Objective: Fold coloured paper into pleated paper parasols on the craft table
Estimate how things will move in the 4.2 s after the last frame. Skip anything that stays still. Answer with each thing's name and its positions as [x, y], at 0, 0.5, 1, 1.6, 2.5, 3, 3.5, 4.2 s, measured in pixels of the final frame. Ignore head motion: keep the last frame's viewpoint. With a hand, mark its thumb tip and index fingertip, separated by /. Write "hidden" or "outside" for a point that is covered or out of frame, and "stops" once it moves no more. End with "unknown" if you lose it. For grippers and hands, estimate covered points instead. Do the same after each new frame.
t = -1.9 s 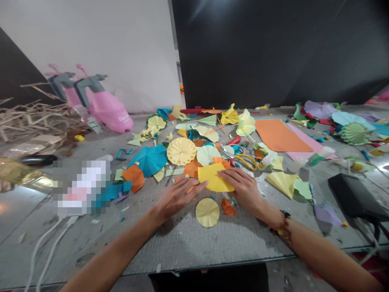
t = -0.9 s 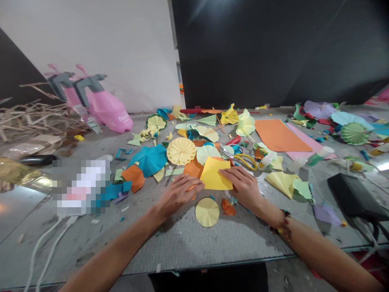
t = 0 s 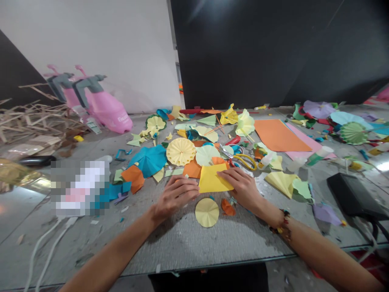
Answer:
yellow paper sheet: [215, 178] [215, 178] [215, 179] [214, 177] [214, 173] [207, 175] [201, 177] [200, 173]
left hand: [197, 195]/[200, 194] [195, 193]/[203, 191] [194, 192]/[205, 190] [195, 195]/[207, 193] [205, 195]/[213, 192] [203, 192]/[210, 187] [204, 196]/[209, 194] [203, 192]/[207, 189]
right hand: [233, 182]/[218, 174] [233, 183]/[218, 175] [233, 183]/[218, 175] [231, 182]/[218, 174] [215, 190]/[211, 190] [218, 191]/[212, 190] [216, 191]/[206, 188] [216, 189]/[215, 193]

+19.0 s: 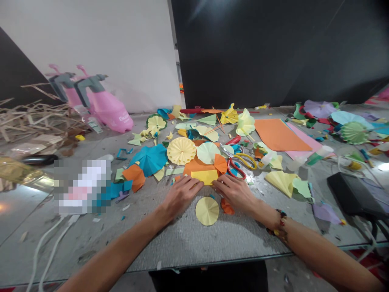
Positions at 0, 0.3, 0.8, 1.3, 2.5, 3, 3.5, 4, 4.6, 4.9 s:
yellow paper sheet: [205, 178] [206, 179] [206, 180] [206, 182] [207, 185] stops

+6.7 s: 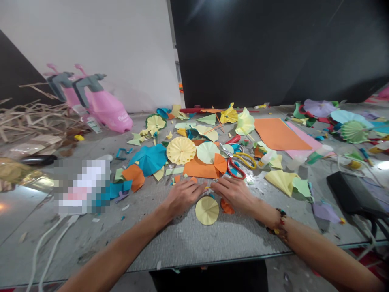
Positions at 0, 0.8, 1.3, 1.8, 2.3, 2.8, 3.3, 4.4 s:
left hand: [205, 191]/[207, 183] [207, 195]/[209, 187] [205, 195]/[205, 194] [203, 192]/[209, 187] [200, 190]/[206, 186] [198, 187]/[203, 183] [200, 189]/[206, 187] [196, 187]/[202, 187]
right hand: [216, 189]/[213, 189] [213, 189]/[217, 192] [215, 187]/[219, 192] [218, 183]/[220, 187] [216, 185]/[221, 189] [221, 184]/[224, 170] [225, 184]/[220, 176] [209, 162]/[200, 156]

